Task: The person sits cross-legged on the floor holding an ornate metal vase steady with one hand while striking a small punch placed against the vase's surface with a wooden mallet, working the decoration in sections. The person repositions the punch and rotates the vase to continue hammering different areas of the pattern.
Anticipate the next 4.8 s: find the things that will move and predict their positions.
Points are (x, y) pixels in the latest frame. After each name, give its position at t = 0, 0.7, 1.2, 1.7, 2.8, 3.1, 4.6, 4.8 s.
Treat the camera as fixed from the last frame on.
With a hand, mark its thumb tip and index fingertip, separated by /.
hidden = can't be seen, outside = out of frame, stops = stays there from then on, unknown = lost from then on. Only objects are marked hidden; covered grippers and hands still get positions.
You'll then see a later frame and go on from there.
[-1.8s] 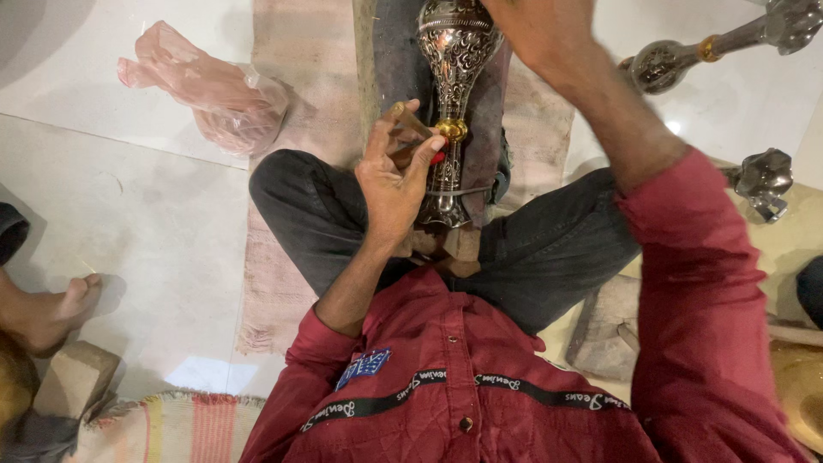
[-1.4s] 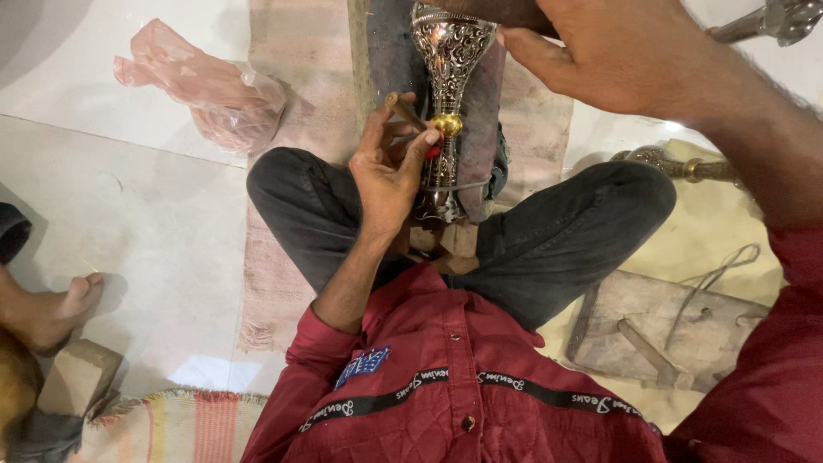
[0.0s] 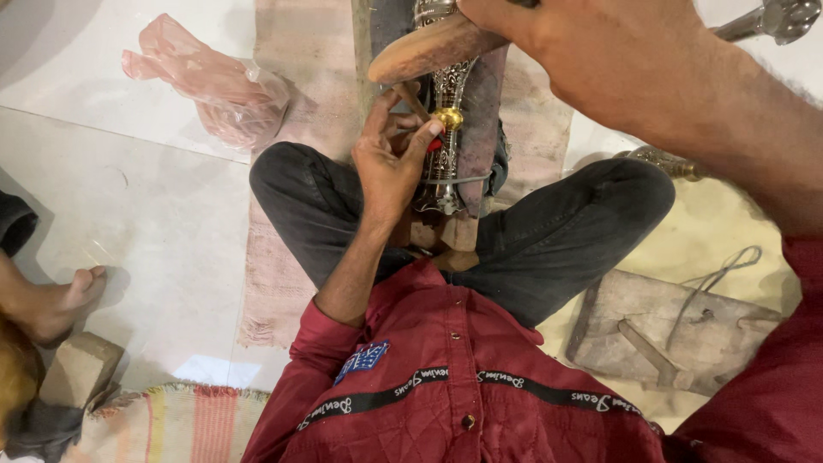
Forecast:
small punch chisel: (415, 104) (428, 105) (425, 102) (427, 105) (450, 107) (452, 108) (463, 98) (466, 96)
flat wooden mallet: (473, 33) (561, 13) (513, 10) (496, 35) (547, 49) (548, 59) (565, 75) (567, 56)
left hand: (435, 126)/(408, 89) (441, 132)/(425, 84) (440, 129)/(422, 85) (441, 129)/(422, 86) (452, 138)/(452, 78) (451, 141)/(446, 81) (457, 126)/(466, 71) (458, 126)/(469, 73)
right hand: (534, 20)/(502, 7) (553, 40)/(551, 19) (564, 30)/(521, 5) (565, 33)/(523, 7) (574, 75)/(552, 26) (572, 78)/(547, 25) (585, 95)/(557, 55) (582, 96)/(580, 35)

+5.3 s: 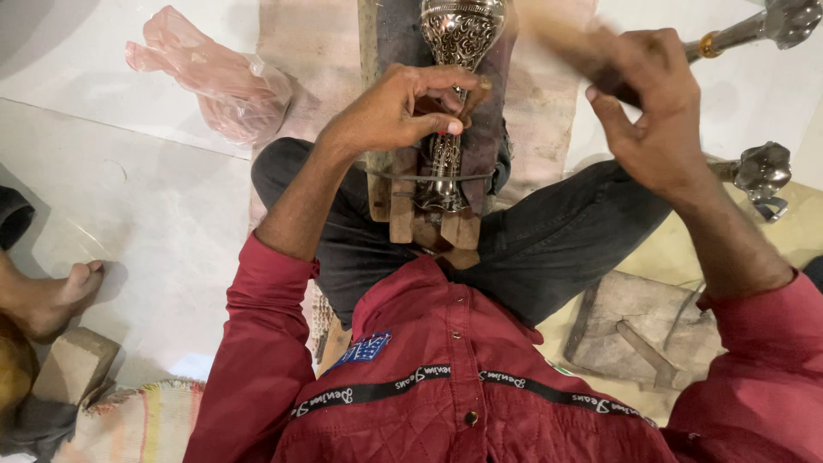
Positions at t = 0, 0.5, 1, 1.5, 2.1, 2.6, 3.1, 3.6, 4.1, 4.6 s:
small punch chisel: (471, 104) (446, 83) (425, 116) (421, 119) (420, 115) (424, 120) (419, 112) (420, 109) (422, 126) (418, 132)
flat wooden mallet: (592, 58) (574, 71) (547, 62) (522, 36) (503, 33) (509, 54) (497, 43) (499, 36) (536, 61) (517, 52)
left hand: (460, 129)/(481, 79) (446, 108)/(448, 64) (437, 131)/(417, 95) (430, 133)/(414, 103) (435, 131)/(411, 98) (435, 132)/(414, 101) (434, 132)/(411, 97) (433, 129)/(413, 97) (432, 142)/(419, 112) (426, 146)/(413, 120)
right hand: (599, 87)/(604, 27) (601, 111)/(591, 58) (571, 84)/(546, 50) (574, 56)/(525, 11) (579, 55)/(517, 15) (569, 62)/(515, 17) (575, 57)/(529, 21) (583, 45)/(526, 16) (591, 67)/(538, 46) (575, 83)/(531, 46)

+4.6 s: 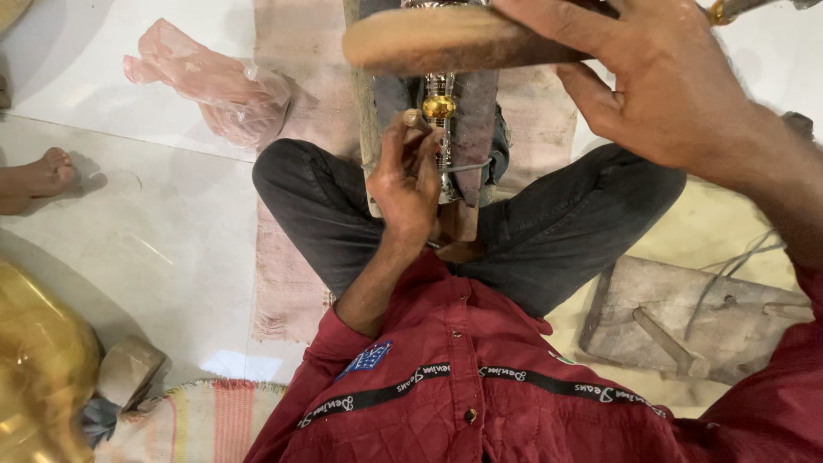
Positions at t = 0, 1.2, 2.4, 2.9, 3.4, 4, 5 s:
small punch chisel: (418, 125) (427, 128) (434, 118) (447, 105) (450, 103) stops
flat wooden mallet: (508, 36) (515, 59) (548, 59) (573, 25) (593, 29) (599, 34) (605, 39)
left hand: (427, 139)/(411, 113) (432, 136)/(418, 116) (446, 137)/(435, 90) (450, 132)/(447, 78) (452, 134)/(446, 81) (451, 135)/(451, 79) (449, 131)/(459, 78)
right hand: (572, 64)/(522, 28) (595, 57)/(528, 42) (587, 66)/(543, 40) (590, 65)/(576, 15) (590, 63)/(576, 23) (590, 65)/(588, 25) (591, 71)/(591, 13)

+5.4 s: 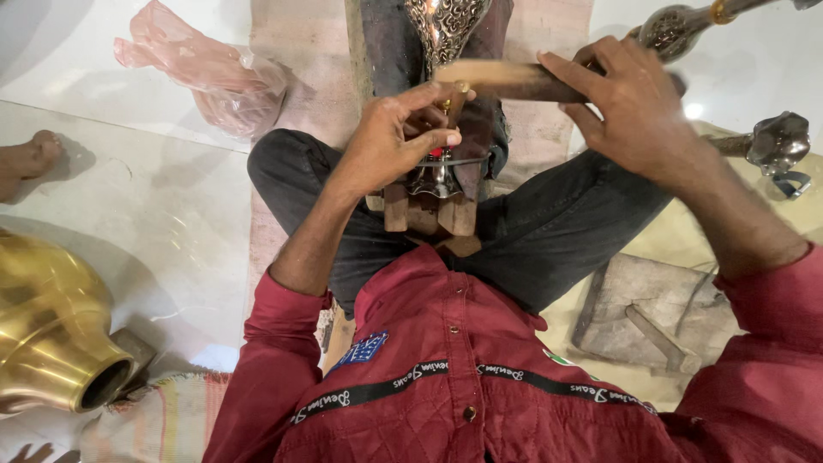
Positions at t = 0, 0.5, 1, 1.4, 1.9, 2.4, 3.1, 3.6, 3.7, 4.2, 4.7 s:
small punch chisel: (455, 108) (466, 103) (469, 100) (470, 99) (471, 98) (471, 102) (473, 101) (471, 98) (471, 98) (465, 96) (463, 98)
flat wooden mallet: (547, 82) (554, 62) (589, 65) (595, 56) (591, 58) (582, 68) (588, 54) (601, 51) (624, 33) (628, 25) (584, 38)
right hand: (564, 104)/(545, 54) (573, 97)/(563, 41) (584, 94)/(571, 44) (584, 96)/(576, 37) (598, 90)/(583, 36) (617, 88)/(604, 35) (630, 77)/(612, 29) (632, 70)/(612, 13) (622, 68)/outside (623, 64)/(609, 18) (625, 54)/(599, 11)

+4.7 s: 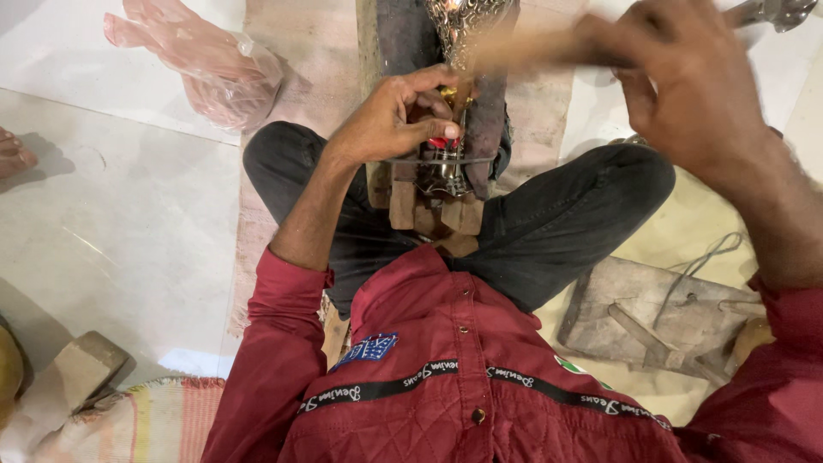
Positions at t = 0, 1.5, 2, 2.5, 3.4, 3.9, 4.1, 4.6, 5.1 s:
small punch chisel: (460, 99) (392, 111) (412, 89) (489, 87) (509, 87) (509, 88) stops
flat wooden mallet: (585, 46) hidden hidden outside (602, 101) (623, 96) (620, 110) (624, 112) (595, 116)
left hand: (457, 131)/(467, 85) (411, 124)/(382, 88) (430, 109)/(410, 62) (478, 117)/(498, 63) (490, 116)/(515, 70) (486, 114)/(519, 68) (487, 113)/(521, 64) (487, 118)/(524, 67) (482, 116)/(526, 70)

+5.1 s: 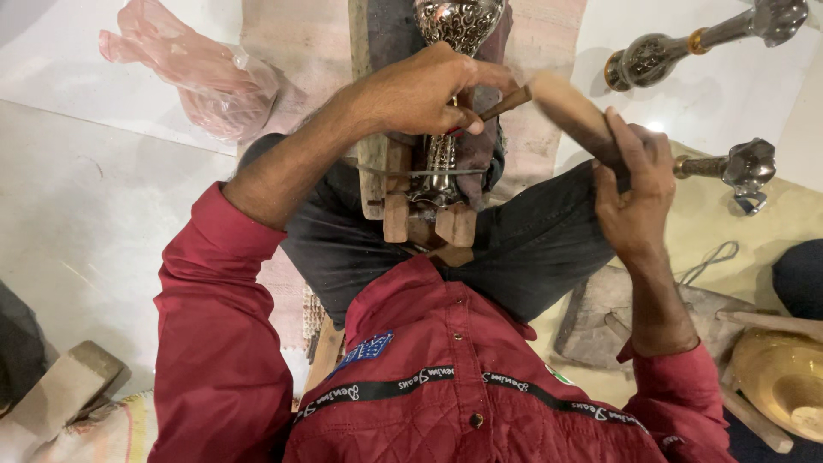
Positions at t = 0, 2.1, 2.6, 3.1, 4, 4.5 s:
ornate silver vase with gold band: (459, 49) hidden hidden (448, 70) stops
small punch chisel: (505, 104) (375, 118) (368, 111) (432, 74) (475, 71) (477, 69)
flat wooden mallet: (589, 126) hidden hidden (545, 59) (609, 69) (615, 56)
left hand: (477, 127)/(520, 82) (400, 122)/(361, 92) (392, 114)/(356, 84) (439, 99)/(428, 45) (466, 99)/(484, 41) (469, 100)/(479, 45)

